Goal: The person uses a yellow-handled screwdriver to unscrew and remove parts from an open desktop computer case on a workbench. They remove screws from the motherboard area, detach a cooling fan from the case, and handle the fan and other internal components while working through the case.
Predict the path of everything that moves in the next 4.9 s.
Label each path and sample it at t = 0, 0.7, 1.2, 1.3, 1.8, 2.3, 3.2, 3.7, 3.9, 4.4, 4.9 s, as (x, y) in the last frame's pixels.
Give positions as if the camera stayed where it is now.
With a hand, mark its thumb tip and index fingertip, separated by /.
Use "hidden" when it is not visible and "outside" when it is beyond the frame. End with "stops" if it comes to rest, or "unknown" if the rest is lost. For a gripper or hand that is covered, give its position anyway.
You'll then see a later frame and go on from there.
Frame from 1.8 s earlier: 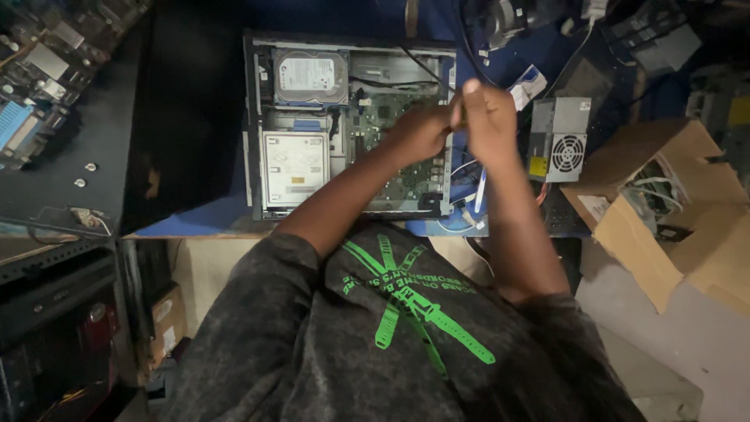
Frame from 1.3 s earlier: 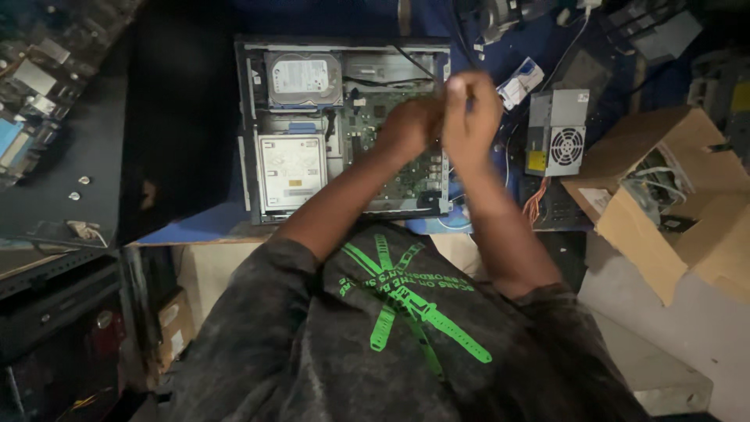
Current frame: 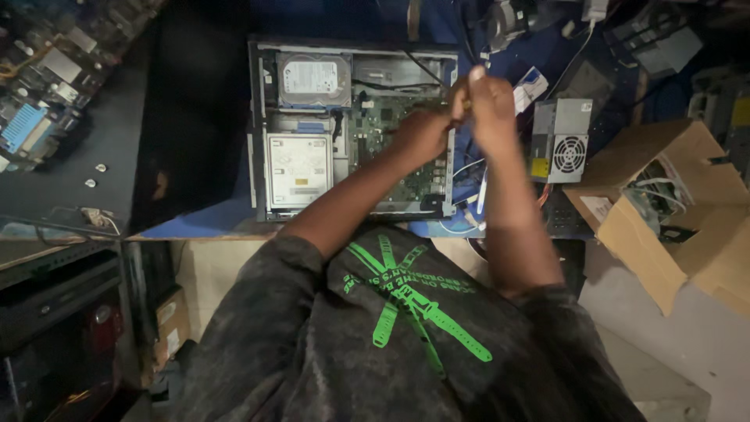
yellow-handled screwdriver: (465, 108) (468, 118) (475, 133) (477, 144) (483, 200) (498, 215) (480, 195) (415, 144) (407, 130) (395, 121) (379, 118)
small silver screw: hidden hidden hidden hidden (387, 174) hidden hidden (90, 205) stops
left hand: (449, 130)/(461, 122) (455, 137)/(450, 137) (392, 150)/(394, 131) (388, 157)/(391, 133) (384, 180)/(389, 174) (169, 230)/(165, 219) (100, 210)/(82, 197) (372, 163)/(384, 137) (387, 142)/(400, 130) (382, 133)/(390, 127) (375, 134)/(379, 127)
right hand: (478, 73)/(460, 112) (455, 103)/(469, 109) (544, 113)/(518, 140) (557, 135)/(524, 154) (622, 210)/(557, 227) (619, 215)/(564, 230) (582, 186)/(541, 209) (458, 130)/(456, 160) (435, 115)/(432, 146) (422, 99)/(421, 133) (385, 109)/(407, 134)

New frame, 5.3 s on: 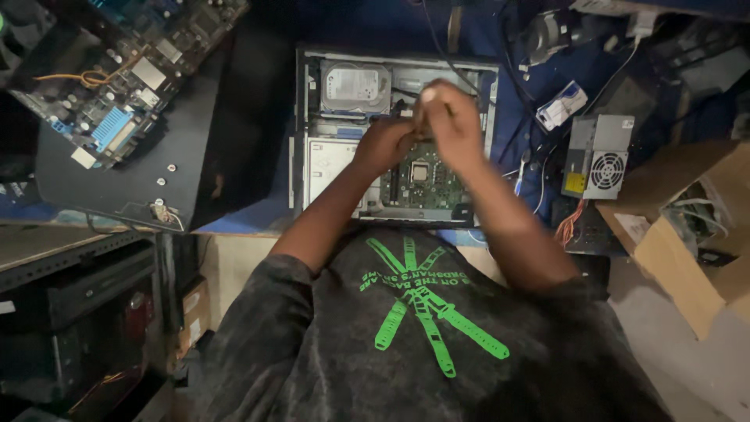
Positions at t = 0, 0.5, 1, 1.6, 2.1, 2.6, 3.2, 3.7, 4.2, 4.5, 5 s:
yellow-handled screwdriver: hidden hidden hidden (447, 119) hidden hidden (454, 134) (472, 174) (513, 236) (513, 239) (505, 243)
left hand: (415, 138)/(422, 128) (433, 135)/(440, 118) (428, 139)/(432, 131) (432, 138)/(434, 131) (428, 141)/(439, 134) (426, 143)/(434, 131) (381, 138)/(382, 120) (407, 147)/(406, 145) stops
right hand: (426, 97)/(422, 113) (438, 117)/(463, 135) (431, 103)/(437, 138) (444, 123)/(438, 124) (447, 95)/(434, 123) (426, 107)/(424, 101) (495, 108)/(481, 127) (526, 170)/(510, 183) (587, 246)/(559, 251) (583, 253)/(557, 256) (569, 255)/(544, 260)

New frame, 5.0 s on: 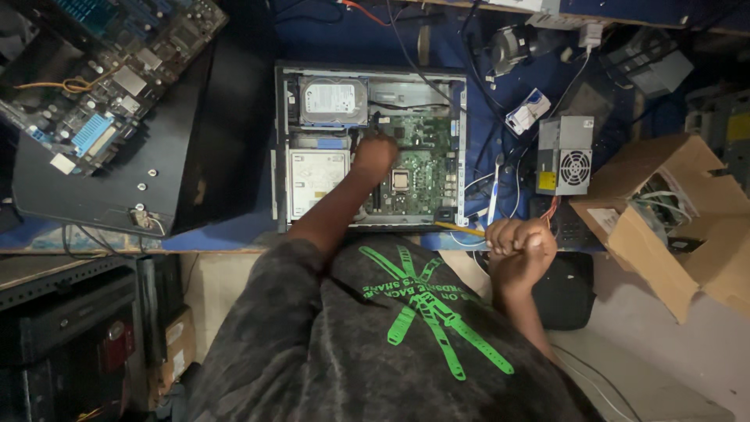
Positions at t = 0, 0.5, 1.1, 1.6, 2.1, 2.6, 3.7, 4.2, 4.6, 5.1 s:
yellow-handled screwdriver: (483, 233) (467, 234) (448, 256) (481, 256) (531, 202) (497, 109) (479, 74) (481, 74) (478, 75) (462, 77)
small silver screw: hidden (343, 186) hidden hidden hidden (115, 199) stops
left hand: (389, 153)/(388, 151) (344, 196)/(337, 192) (120, 200)/(110, 192) (122, 211)/(119, 199) (115, 208)/(99, 191) (110, 209)/(98, 200) (348, 210)/(342, 199) stops
right hand: (543, 238)/(521, 247) (534, 235)/(511, 241) (511, 265)/(493, 268) (549, 264)/(529, 270) (614, 200)/(580, 209) (539, 78)/(528, 101) (512, 9)/(506, 40) (516, 11)/(510, 42) (501, 25)/(506, 52) (490, 27)/(479, 47)

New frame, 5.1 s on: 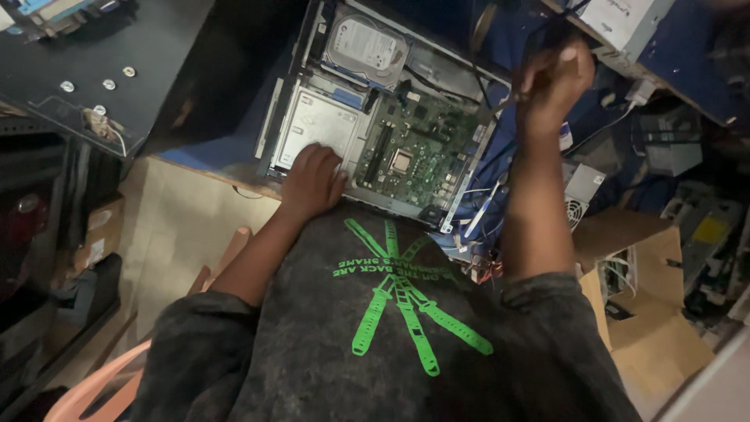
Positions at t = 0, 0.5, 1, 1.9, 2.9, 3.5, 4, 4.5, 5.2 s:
yellow-handled screwdriver: (519, 91) (528, 90) (522, 90) (505, 85) (527, 77) (525, 75) (523, 75) (515, 79) (523, 78)
right hand: (576, 54)/(551, 66) (535, 71)/(543, 67) (582, 43)/(566, 44) (537, 57)/(534, 54) (573, 45)/(547, 40) (578, 45)/(542, 37) (567, 52)/(549, 40) (547, 56)/(540, 53) (572, 55)/(535, 49)

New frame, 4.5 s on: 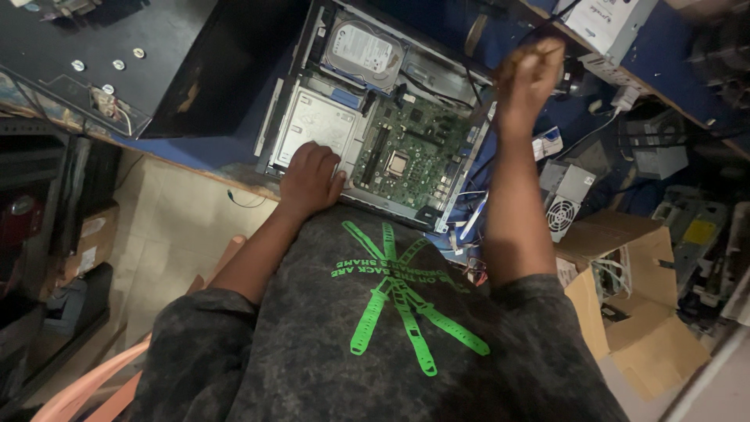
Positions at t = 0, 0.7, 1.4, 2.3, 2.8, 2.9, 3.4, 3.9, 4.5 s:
yellow-handled screwdriver: (506, 77) (514, 78) (529, 102) (517, 260) (520, 245) (518, 246) (517, 246) (492, 244) (495, 258)
left hand: (342, 172)/(338, 157) (342, 173)/(337, 157) (342, 172)/(339, 159) (451, 126)/(458, 117) (455, 122)/(454, 116) (453, 121)/(453, 114) (448, 122)/(445, 118) (228, 96)/(229, 80) (86, 42)/(90, 33)
right hand: (536, 54)/(530, 54) (560, 54)/(525, 51) (598, 85)/(559, 80) (606, 300)/(559, 293) (599, 275)/(555, 274) (598, 274)/(554, 276) (594, 272)/(550, 272) (574, 256)/(526, 265) (561, 267)/(520, 272)

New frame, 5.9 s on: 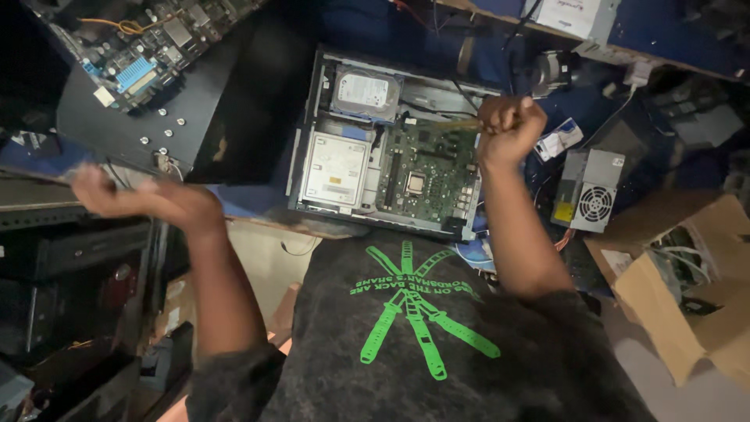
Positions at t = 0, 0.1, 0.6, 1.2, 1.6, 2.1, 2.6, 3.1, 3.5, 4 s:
yellow-handled screwdriver: (478, 123) (472, 117) (461, 107) (447, 106) hidden hidden hidden hidden hidden hidden
left hand: (148, 179)/(90, 172) (212, 189)/(167, 201) (355, 206)/(351, 189) (378, 182)/(376, 168) (426, 116)/(433, 107) (435, 113)/(439, 102) (430, 127)/(437, 107) (437, 120)/(448, 107) (429, 119)/(438, 101) (432, 118)/(437, 109)
right hand: (532, 100)/(510, 128) (524, 96)/(505, 123) (509, 78)/(496, 105) (475, 84)/(477, 112) (424, 91)/(434, 107) (447, 64)/(462, 99) (428, 74)/(428, 104) (469, 62)/(454, 93) (452, 69)/(445, 85) (435, 74)/(440, 92)

